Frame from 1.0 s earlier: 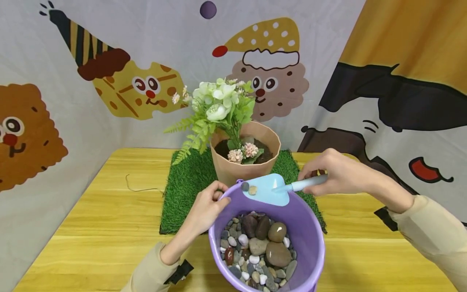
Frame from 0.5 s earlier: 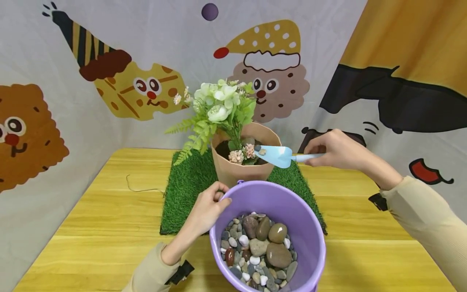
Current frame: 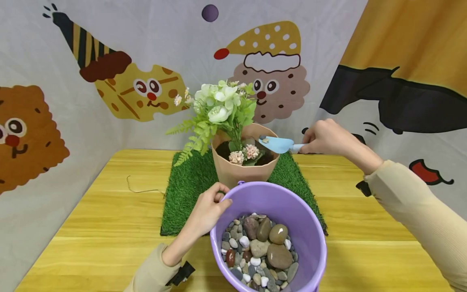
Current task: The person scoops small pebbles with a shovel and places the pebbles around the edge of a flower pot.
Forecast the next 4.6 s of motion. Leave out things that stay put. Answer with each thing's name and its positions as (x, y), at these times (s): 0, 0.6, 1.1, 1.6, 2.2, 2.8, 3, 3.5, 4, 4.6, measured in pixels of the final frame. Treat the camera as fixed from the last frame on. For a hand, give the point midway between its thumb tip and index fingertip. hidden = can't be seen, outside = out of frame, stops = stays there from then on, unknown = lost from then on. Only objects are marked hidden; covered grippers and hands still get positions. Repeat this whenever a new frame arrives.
light blue shovel: (286, 146) (276, 144) (266, 147) (277, 139) (296, 162) (295, 199) (294, 205) (285, 211) (277, 215) (279, 220)
long olive-brown stone: (264, 229) (264, 229) (264, 229) (264, 229) (264, 229) (264, 229) (264, 229) (264, 229) (264, 229) (262, 249)
right hand: (304, 151) (295, 145) (280, 140) (294, 142) (326, 165) (327, 194) (323, 197) (299, 197) (292, 201) (303, 205)

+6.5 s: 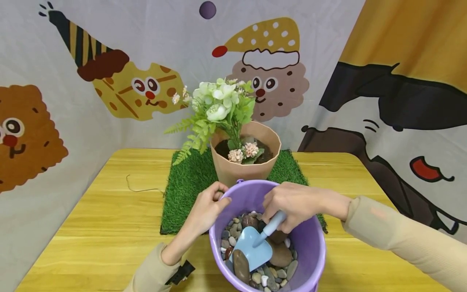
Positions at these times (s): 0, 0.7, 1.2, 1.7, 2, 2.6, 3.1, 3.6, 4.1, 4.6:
light blue shovel: (258, 243) (258, 242) (264, 238) (269, 227) (272, 216) (281, 183) (283, 161) (283, 145) (275, 137) (270, 135)
long olive-brown stone: (241, 266) (240, 261) (245, 256) (249, 242) (251, 228) (258, 188) (260, 159) (260, 139) (255, 132) (251, 131)
right hand: (276, 228) (280, 229) (288, 227) (292, 220) (297, 209) (305, 180) (309, 161) (306, 147) (294, 139) (286, 136)

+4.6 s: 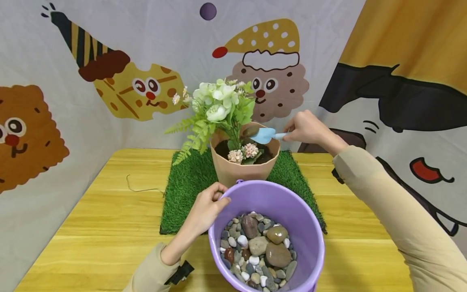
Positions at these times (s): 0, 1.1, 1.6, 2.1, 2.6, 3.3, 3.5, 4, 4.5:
light blue shovel: (269, 135) (256, 141) (257, 139) (261, 132) (268, 131) (283, 142) (288, 156) (290, 190) (283, 210)
right hand: (285, 137) (269, 143) (268, 141) (275, 135) (287, 135) (311, 146) (317, 158) (322, 189) (311, 205)

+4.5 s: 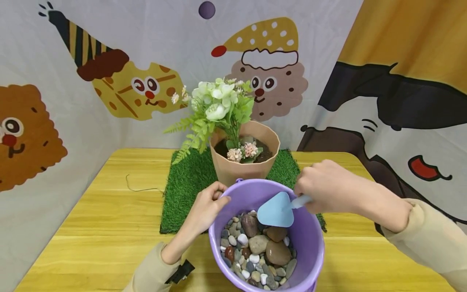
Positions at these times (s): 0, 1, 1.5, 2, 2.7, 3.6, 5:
light blue shovel: (282, 208) (270, 223) (264, 218) (254, 229) (254, 231) (266, 213) (269, 179)
purplish-brown stone: (250, 224) (244, 223) (234, 222) (228, 232) (228, 236) (238, 215) (244, 174)
right hand: (311, 203) (297, 218) (291, 218) (281, 225) (278, 224) (292, 209) (296, 179)

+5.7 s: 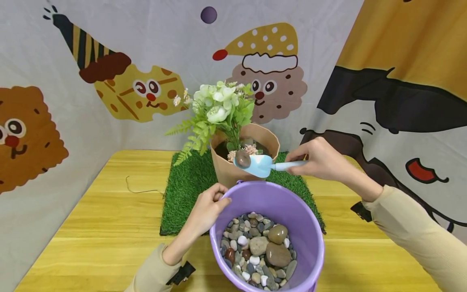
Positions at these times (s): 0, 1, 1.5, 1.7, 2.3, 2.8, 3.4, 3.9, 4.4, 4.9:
light blue shovel: (266, 166) (243, 157) (238, 155) (236, 155) (243, 149) (260, 165) (275, 194) (286, 201) (289, 208) (287, 217)
purplish-brown stone: (243, 159) (222, 147) (222, 145) (223, 146) hidden hidden hidden hidden hidden hidden
right hand: (289, 168) (260, 161) (258, 160) (259, 158) (264, 153) (285, 167) (300, 189) (309, 193) (306, 195) (300, 199)

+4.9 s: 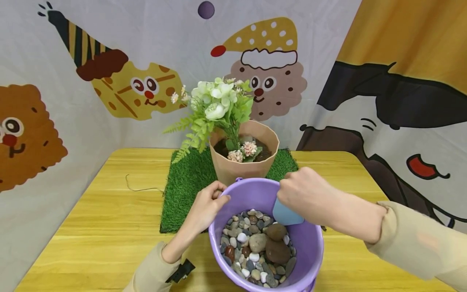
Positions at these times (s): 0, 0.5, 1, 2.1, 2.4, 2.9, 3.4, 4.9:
light blue shovel: (286, 214) (287, 210) (277, 215) (258, 230) (252, 229) (253, 230) (254, 229) (264, 175)
round glossy tan-brown stone: (275, 232) (266, 229) (255, 226) (231, 239) (228, 239) (227, 241) (227, 241) (237, 175)
right hand: (299, 196) (305, 198) (299, 209) (280, 220) (271, 221) (274, 222) (277, 219) (288, 172)

